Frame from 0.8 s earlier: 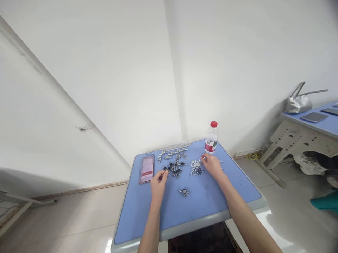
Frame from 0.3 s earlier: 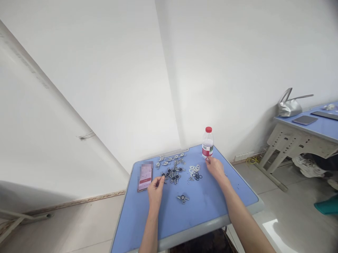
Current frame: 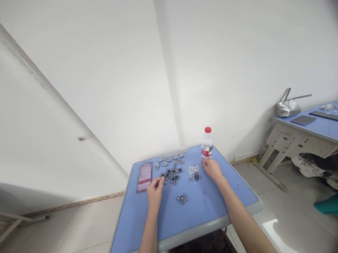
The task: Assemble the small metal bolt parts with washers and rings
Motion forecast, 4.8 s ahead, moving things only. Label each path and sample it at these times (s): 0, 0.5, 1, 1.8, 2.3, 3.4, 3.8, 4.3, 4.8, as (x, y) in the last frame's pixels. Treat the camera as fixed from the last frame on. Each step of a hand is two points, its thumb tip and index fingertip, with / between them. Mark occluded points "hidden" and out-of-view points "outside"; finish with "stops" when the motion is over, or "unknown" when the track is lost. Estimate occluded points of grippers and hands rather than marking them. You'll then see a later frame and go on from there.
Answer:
small metal bolt part: (160, 180) (159, 180) (159, 180) (159, 180) (158, 179) (160, 181) (160, 180) (160, 179) (173, 180)
small washer ring: hidden hidden hidden hidden hidden hidden hidden (200, 165) (183, 171)
left hand: (165, 177)/(163, 183) (165, 177)/(163, 183) (164, 177)/(163, 183) (165, 177)/(164, 182) (164, 177)/(163, 181) (165, 176)/(165, 182) (165, 176)/(164, 182) (165, 176)/(164, 182) (176, 181)/(177, 181)
right hand: (204, 163)/(202, 163) (202, 164)/(201, 165) (213, 158)/(211, 159) (210, 163)/(211, 164) (212, 159)/(210, 160) (200, 166)/(200, 165) (201, 166)/(201, 166) (202, 167)/(200, 167) (184, 172)/(183, 173)

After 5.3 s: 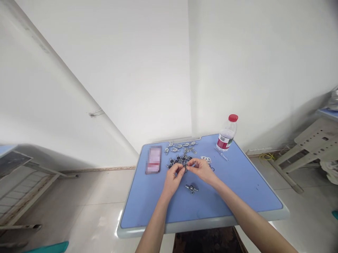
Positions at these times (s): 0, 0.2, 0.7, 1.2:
small metal bolt part: (183, 167) (186, 169) (188, 177) (188, 181)
small washer ring: (186, 166) (189, 166) (193, 176) (195, 188)
left hand: (185, 169)/(184, 173) (187, 171)/(185, 175) (190, 177)/(191, 182) (187, 181)/(193, 184)
right hand: (187, 168)/(188, 167) (190, 167)/(189, 169) (196, 176)/(196, 179) (199, 189)/(198, 193)

